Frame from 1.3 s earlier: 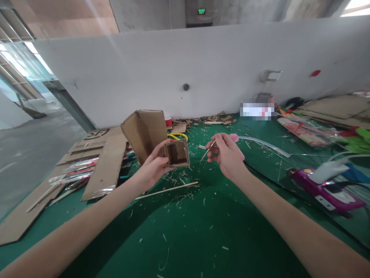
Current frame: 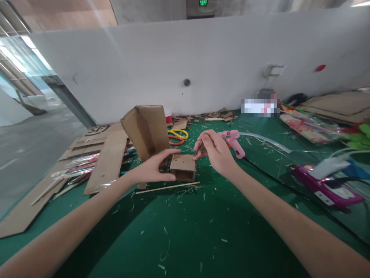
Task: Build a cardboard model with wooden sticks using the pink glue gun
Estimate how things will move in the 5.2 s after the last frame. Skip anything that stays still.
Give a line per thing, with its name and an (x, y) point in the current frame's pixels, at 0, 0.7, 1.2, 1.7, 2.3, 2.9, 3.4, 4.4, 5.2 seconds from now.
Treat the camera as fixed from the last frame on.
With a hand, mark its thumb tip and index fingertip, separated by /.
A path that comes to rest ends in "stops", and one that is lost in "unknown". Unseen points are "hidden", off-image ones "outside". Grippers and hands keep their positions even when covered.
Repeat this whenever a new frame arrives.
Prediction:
small cardboard box: (183, 168) (182, 160) stops
short wooden stick: (199, 147) (192, 142) (191, 142) (190, 143) (190, 144) (191, 144) (190, 146) (189, 149) (189, 150)
left hand: (176, 179)/(182, 152) (173, 166)/(176, 151) stops
right hand: (203, 135)/(199, 143) (192, 126)/(191, 136) (192, 126)/(191, 135) (190, 127)/(191, 137) (189, 130)/(190, 139) (191, 132)/(191, 140) (188, 139)/(189, 147) (189, 145)/(187, 146) (190, 145)/(189, 145)

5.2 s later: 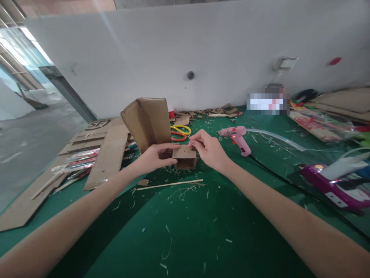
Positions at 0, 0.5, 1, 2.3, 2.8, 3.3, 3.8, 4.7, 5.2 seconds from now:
small cardboard box: (185, 158) (185, 158) (185, 158) (186, 158) (185, 158) (186, 158) (183, 153) (174, 153) (174, 153)
left hand: (177, 162)/(181, 148) (177, 162)/(181, 147) (178, 163)/(181, 147) (178, 162)/(181, 148) (177, 162)/(182, 147) (180, 168)/(183, 147) (178, 160)/(181, 141) (175, 143)/(174, 142) (183, 147)/(178, 143)
right hand: (194, 141)/(192, 141) (194, 141)/(193, 142) (193, 142)/(192, 142) (193, 140)/(192, 142) (193, 142)/(192, 142) (194, 144)/(194, 143) (188, 172)/(193, 125) (181, 166)/(182, 136) (181, 161)/(179, 141)

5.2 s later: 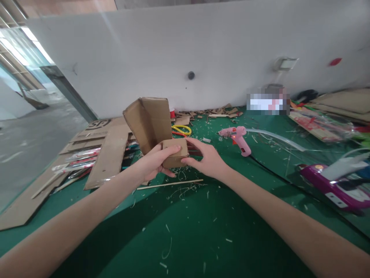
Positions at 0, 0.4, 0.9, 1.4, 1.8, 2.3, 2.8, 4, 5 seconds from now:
small cardboard box: (175, 153) (175, 153) (174, 154) (175, 159) (175, 150) (175, 149) (173, 145) (165, 144) (164, 143)
short wooden stick: hidden hidden hidden hidden (175, 139) (177, 139) (194, 145) (188, 145) (186, 147)
left hand: (183, 146)/(178, 143) (182, 146)/(178, 144) (181, 146)/(177, 144) (183, 152)/(178, 150) (175, 142)/(178, 140) (167, 136)/(179, 141) (156, 129)/(172, 130) (171, 143)/(162, 132) (170, 146)/(158, 133)
right hand: (181, 161)/(179, 140) (181, 161)/(180, 141) (181, 161)/(180, 141) (182, 167)/(181, 148) (184, 162)/(183, 138) (189, 151)/(187, 154) (198, 144)/(208, 152) (204, 149)/(210, 161) (198, 150)/(200, 160)

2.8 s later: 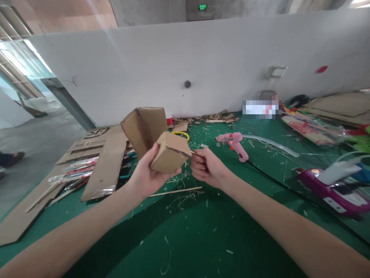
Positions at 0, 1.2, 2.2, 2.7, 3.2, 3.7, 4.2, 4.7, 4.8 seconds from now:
small cardboard box: (171, 154) (164, 151) (163, 151) (164, 153) (173, 159) (170, 155) (169, 155) (192, 162) (200, 163)
short wooden stick: (193, 153) (186, 153) (185, 155) (184, 157) (188, 164) (186, 162) (200, 144) hidden hidden
left hand: (155, 138)/(170, 139) (170, 150)/(160, 139) (169, 154)/(156, 140) (170, 156)/(157, 143) (177, 164)/(168, 148) (175, 161)/(165, 145) (174, 160)/(165, 145) (190, 172)/(192, 149) (200, 177)/(207, 152)
right hand: (196, 151)/(206, 159) (202, 156)/(208, 168) (196, 158)/(199, 168) (194, 161)/(197, 171) (191, 165)/(194, 172) (194, 164)/(197, 172) (209, 149)/(214, 161) (155, 201)/(154, 204) (123, 230)/(120, 235)

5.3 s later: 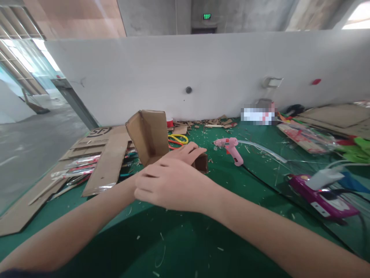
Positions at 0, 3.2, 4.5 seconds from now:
small cardboard box: (200, 162) (86, 108) (162, 157)
tall folded cardboard corner piece: (148, 137) (159, 126) (169, 128)
left hand: (196, 167)/(205, 151) (90, 114)/(109, 95) (159, 163)/(160, 151)
right hand: (144, 190)/(139, 198) (176, 149)/(181, 143) (180, 145)/(183, 145)

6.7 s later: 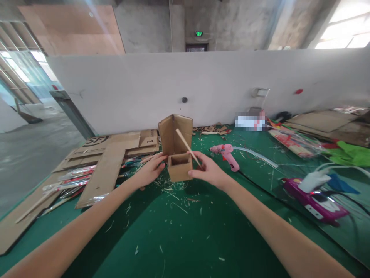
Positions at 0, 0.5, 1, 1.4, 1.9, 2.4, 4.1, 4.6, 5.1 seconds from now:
small cardboard box: (180, 168) (197, 151) (177, 181) (186, 161) (186, 160) (184, 165) (181, 171) stops
short wooden stick: (188, 148) (208, 133) (179, 164) (197, 141) (197, 144) (191, 147) (187, 153) stops
tall folded cardboard corner piece: (176, 136) (186, 142) (164, 138) (174, 136) (182, 138) stops
long cardboard strip with taped end: (104, 170) (104, 170) (104, 170) (104, 170) (108, 161) (111, 157) hidden (116, 160) hidden
left hand: (166, 163)/(171, 158) (179, 185)/(179, 168) (156, 160)/(159, 156) (163, 165)/(168, 160) (141, 158)/(141, 160) (129, 154)/(134, 147) unknown
right hand: (189, 173)/(186, 155) (210, 154)/(205, 152) (189, 188)/(181, 168) (196, 168)/(192, 155) (196, 165)/(193, 156) (193, 169)/(190, 158) (190, 174)/(187, 163) (188, 176)/(186, 164) (188, 173)/(187, 162)

